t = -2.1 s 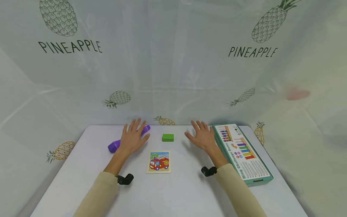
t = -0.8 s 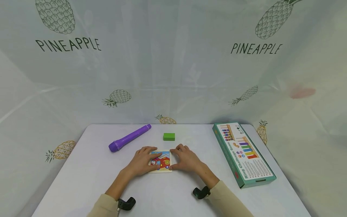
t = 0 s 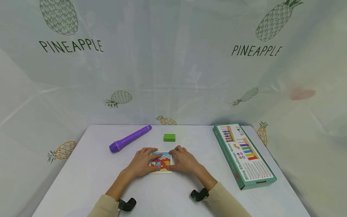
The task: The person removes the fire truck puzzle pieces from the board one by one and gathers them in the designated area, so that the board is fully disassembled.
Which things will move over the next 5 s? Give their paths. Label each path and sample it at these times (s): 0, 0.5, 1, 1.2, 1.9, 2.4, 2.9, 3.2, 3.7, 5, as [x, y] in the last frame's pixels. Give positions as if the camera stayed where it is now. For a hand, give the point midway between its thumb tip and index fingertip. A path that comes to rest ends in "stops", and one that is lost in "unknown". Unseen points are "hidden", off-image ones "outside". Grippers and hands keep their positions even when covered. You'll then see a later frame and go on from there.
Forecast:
blue and red ladder puzzle piece: [167, 156] [167, 156] [167, 156] [167, 156] [168, 155] [168, 156] [168, 156] [168, 155] [167, 155] [194, 153]
right hand: [168, 163] [168, 162] [169, 161] [169, 161] [170, 158] [170, 158] [169, 157] [169, 156] [169, 154] [198, 152]

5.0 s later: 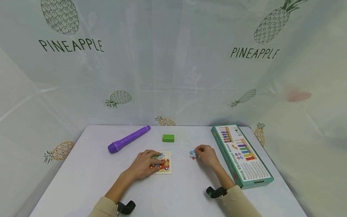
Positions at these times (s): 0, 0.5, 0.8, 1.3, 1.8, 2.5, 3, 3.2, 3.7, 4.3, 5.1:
right hand: [197, 152] [198, 152] [199, 153] [198, 153] [198, 153] [198, 153] [196, 152] [192, 152] [173, 155] [164, 160] [164, 159]

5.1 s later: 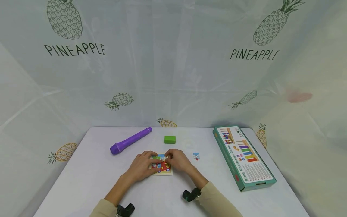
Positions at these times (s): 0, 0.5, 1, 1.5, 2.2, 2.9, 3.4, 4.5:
blue puzzle piece with green tabs: [162, 157] [162, 157] [162, 156] [161, 156] [161, 156] [168, 155] [179, 153] [186, 155]
right hand: [166, 160] [166, 159] [166, 158] [165, 158] [162, 157] [171, 155] [182, 152] [189, 154]

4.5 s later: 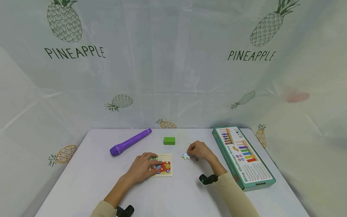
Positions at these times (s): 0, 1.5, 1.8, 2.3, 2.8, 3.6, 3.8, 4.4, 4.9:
right hand: [189, 155] [189, 156] [190, 156] [190, 156] [189, 155] [168, 160] [162, 163] [158, 165] [158, 165]

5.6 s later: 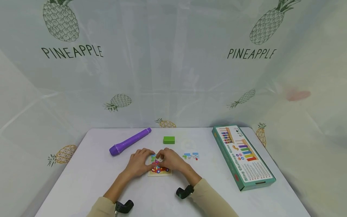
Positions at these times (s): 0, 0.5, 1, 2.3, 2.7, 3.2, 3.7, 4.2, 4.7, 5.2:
green and blue corner puzzle piece: [153, 158] [153, 158] [154, 158] [153, 159] [158, 156] [174, 153] [177, 156] stops
right hand: [157, 164] [158, 157] [157, 157] [154, 160] [159, 155] [176, 152] [181, 155] stops

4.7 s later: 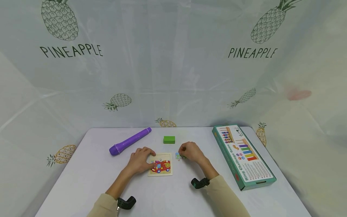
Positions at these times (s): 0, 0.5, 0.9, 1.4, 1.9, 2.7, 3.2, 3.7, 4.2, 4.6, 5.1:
left hand: [155, 163] [155, 162] [155, 163] [155, 163] [155, 163] [155, 163] [157, 165] [158, 166] [159, 168] [161, 169] [162, 169]
right hand: [180, 155] [180, 155] [180, 155] [180, 155] [180, 156] [180, 145] [177, 152] [170, 168] stops

